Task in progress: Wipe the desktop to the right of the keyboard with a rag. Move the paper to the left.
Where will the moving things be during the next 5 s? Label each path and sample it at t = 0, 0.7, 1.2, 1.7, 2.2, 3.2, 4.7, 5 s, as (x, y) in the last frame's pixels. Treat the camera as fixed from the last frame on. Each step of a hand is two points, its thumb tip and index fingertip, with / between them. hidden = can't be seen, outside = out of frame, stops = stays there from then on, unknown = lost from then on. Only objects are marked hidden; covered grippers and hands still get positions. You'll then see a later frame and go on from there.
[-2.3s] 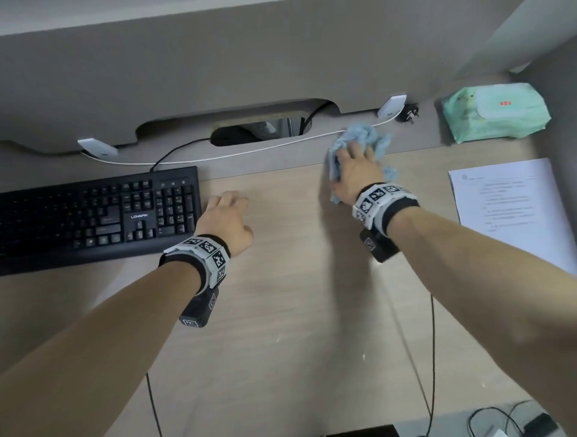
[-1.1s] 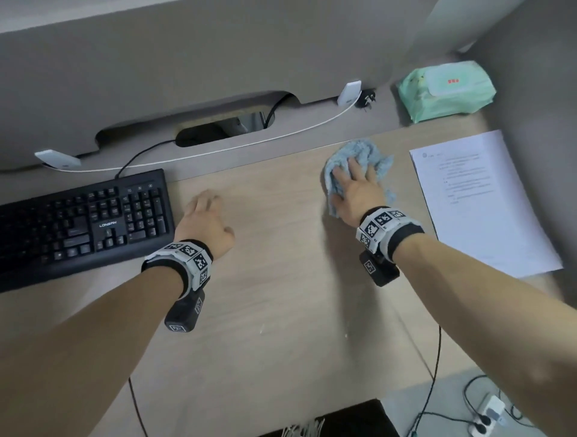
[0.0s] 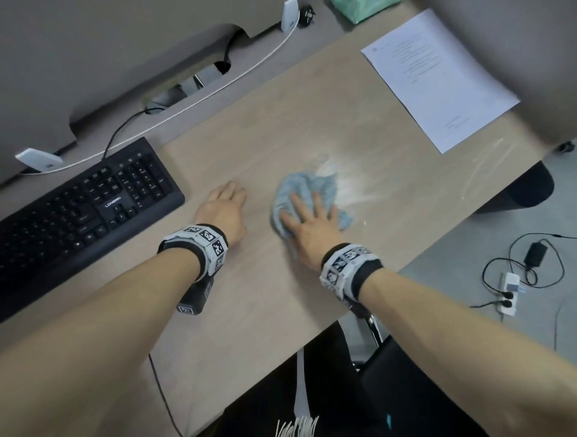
light blue rag: (307, 200) (283, 252) (401, 214) (266, 309) (286, 313) (432, 210) (503, 138) (503, 151)
left hand: (235, 225)/(242, 188) (236, 225)/(242, 189) (226, 271)/(235, 242) (211, 301)/(221, 266) (201, 326)/(209, 284) (323, 220)/(326, 197) (387, 140)/(381, 144) (414, 123)/(414, 123)
right hand: (292, 241)/(281, 211) (277, 293)/(262, 266) (377, 234)/(376, 212) (264, 349)/(245, 317) (270, 347)/(263, 312) (413, 240)/(407, 208) (479, 154)/(486, 135) (510, 99)/(521, 94)

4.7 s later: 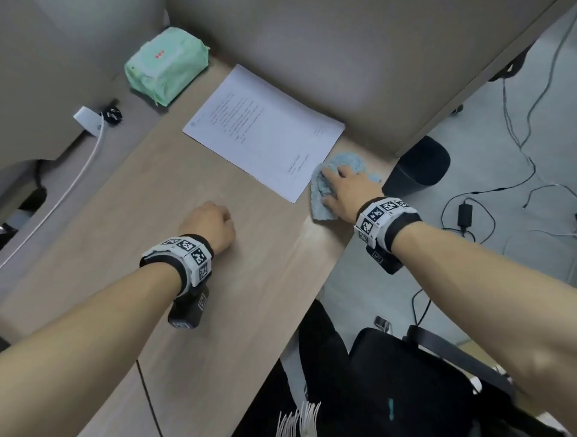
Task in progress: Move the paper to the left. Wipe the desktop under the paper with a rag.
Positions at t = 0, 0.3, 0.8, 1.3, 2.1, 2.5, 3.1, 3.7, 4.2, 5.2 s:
light blue rag: (335, 180) (336, 196) (336, 196) (336, 196) (336, 196) (336, 196) (306, 182) (235, 154) (210, 158) (114, 217)
printed white paper: (264, 132) (264, 132) (261, 130) (199, 147) (52, 325) (49, 306) stops
left hand: (228, 220)/(230, 220) (246, 195)/(246, 196) (251, 165)/(253, 172) (185, 191)/(186, 201) (38, 367)/(47, 362) (75, 313)/(66, 304) (138, 261)/(133, 254) (135, 238)/(131, 221) (128, 246)/(130, 218) (72, 278)/(66, 252)
right hand: (324, 198)/(326, 175) (327, 142)/(341, 129) (326, 127)/(327, 132) (281, 147)/(267, 146) (148, 298)/(143, 282) (210, 238)/(220, 227) (292, 208)/(296, 188) (237, 190)/(225, 165) (219, 195)/(199, 168) (152, 245)/(121, 235)

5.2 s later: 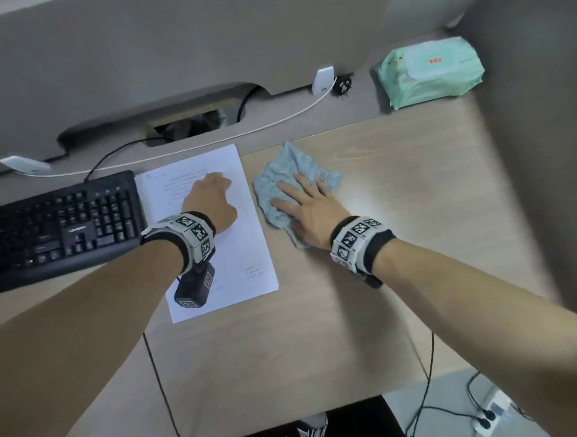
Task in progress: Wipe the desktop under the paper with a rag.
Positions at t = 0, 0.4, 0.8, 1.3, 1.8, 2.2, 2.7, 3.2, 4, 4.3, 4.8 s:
light blue rag: (290, 185) (280, 155) (277, 153) (432, 184) (501, 169) (410, 163) (509, 182) (419, 233) (545, 299) (541, 257) (543, 242)
left hand: (221, 206)/(226, 177) (221, 212)/(227, 180) (222, 215)/(227, 181) (291, 207)/(299, 180) (330, 185)/(337, 153) (329, 191)/(335, 156) (325, 192)/(332, 153) (328, 198)/(328, 172) (367, 213)/(365, 190) (376, 225)/(380, 197) (370, 223)/(381, 192)
right hand: (293, 224)/(275, 196) (281, 200)/(259, 169) (277, 194)/(256, 163) (381, 193)/(407, 167) (436, 178)/(467, 155) (368, 201)/(370, 166) (448, 191)/(477, 167) (367, 249)/(385, 216) (487, 281)/(528, 276) (477, 240)/(518, 230) (478, 234)/(507, 215)

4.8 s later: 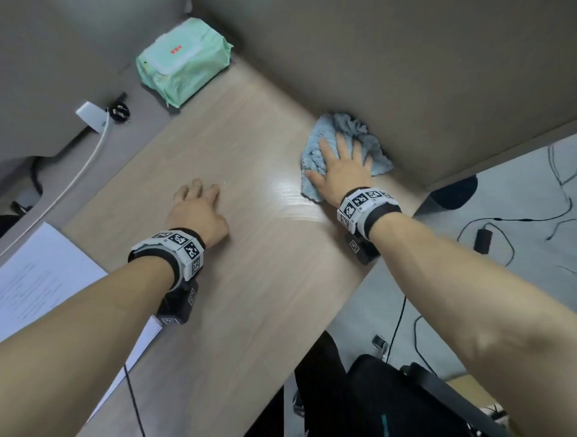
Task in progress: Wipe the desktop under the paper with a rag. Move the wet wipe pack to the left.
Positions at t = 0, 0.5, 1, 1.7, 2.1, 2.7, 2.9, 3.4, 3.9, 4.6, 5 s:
light blue rag: (341, 151) (307, 230) (342, 214) (382, 192) (314, 141) (245, 103) (244, 99) (237, 81) (164, 114) (170, 144) (191, 46)
green wet wipe pack: (183, 60) (183, 60) (183, 60) (183, 60) (183, 60) (183, 60) (187, 52) (169, 83) (91, 169) (72, 187) (86, 176)
left hand: (216, 217)/(213, 184) (214, 224)/(216, 190) (213, 223)/(217, 190) (215, 222)/(216, 187) (213, 185)/(198, 171) (192, 102)/(149, 67) (194, 91)/(150, 48) (169, 114)/(138, 93) (97, 205)/(60, 186) (88, 222)/(44, 210) (103, 213)/(62, 200)
right hand: (308, 171)/(323, 142) (274, 260)/(287, 220) (298, 238)/(319, 199) (345, 209)/(369, 177) (314, 178)/(299, 153) (238, 134)/(235, 103) (241, 123)/(235, 100) (246, 84)/(239, 69) (182, 149)/(156, 138) (181, 175)/(153, 153) (191, 84)/(182, 59)

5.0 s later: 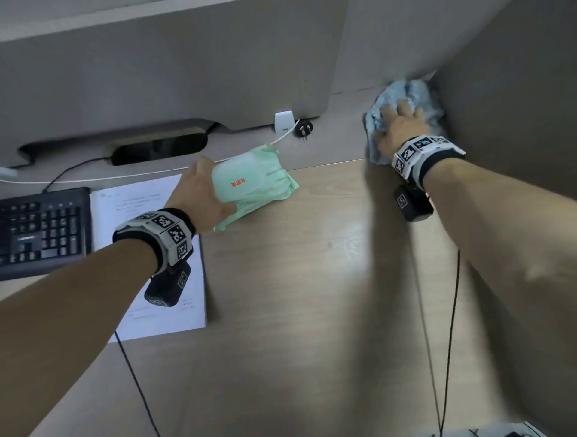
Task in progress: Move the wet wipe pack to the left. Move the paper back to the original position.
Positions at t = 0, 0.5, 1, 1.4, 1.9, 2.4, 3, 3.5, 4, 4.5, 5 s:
light blue rag: (402, 113) (413, 138) (409, 190) (399, 209) (410, 207) (404, 202) (172, 253) outside outside stops
printed white paper: (149, 261) (149, 261) (149, 261) (149, 261) (149, 261) (149, 261) (149, 261) (149, 261) (149, 261) (149, 261) (81, 287)
green wet wipe pack: (251, 183) (276, 182) (290, 174) (311, 164) (384, 126) (390, 118) (385, 120) stops
left hand: (234, 206)/(215, 175) (257, 206)/(242, 172) (270, 197)/(255, 164) (294, 186)/(279, 152) (360, 142)/(356, 109) (354, 136)/(354, 94) (56, 289)/(67, 293) outside outside (60, 301)/(61, 299) (105, 271)/(112, 275)
right hand: (374, 141)/(384, 114) (381, 160)/(391, 134) (383, 211)/(388, 185) (382, 233)/(380, 204) (396, 224)/(392, 197) (389, 233)/(390, 202) (161, 274)/(153, 247) outside outside (125, 243)/(149, 227) (196, 246)/(194, 249)

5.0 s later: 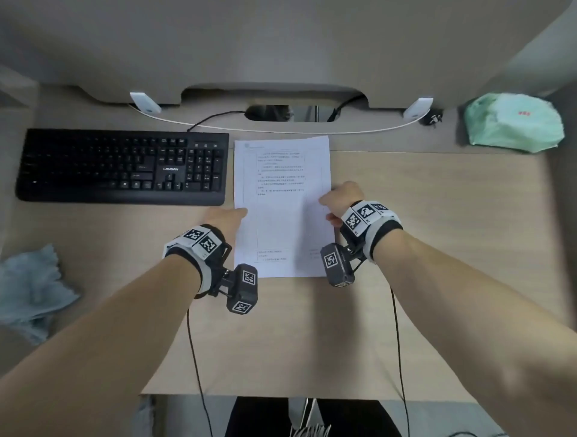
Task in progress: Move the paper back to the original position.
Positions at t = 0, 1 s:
printed white paper: (283, 206) (521, 250)
left hand: (246, 210)/(242, 217) (454, 243)/(453, 245)
right hand: (328, 203)/(326, 205) (563, 260)/(553, 255)

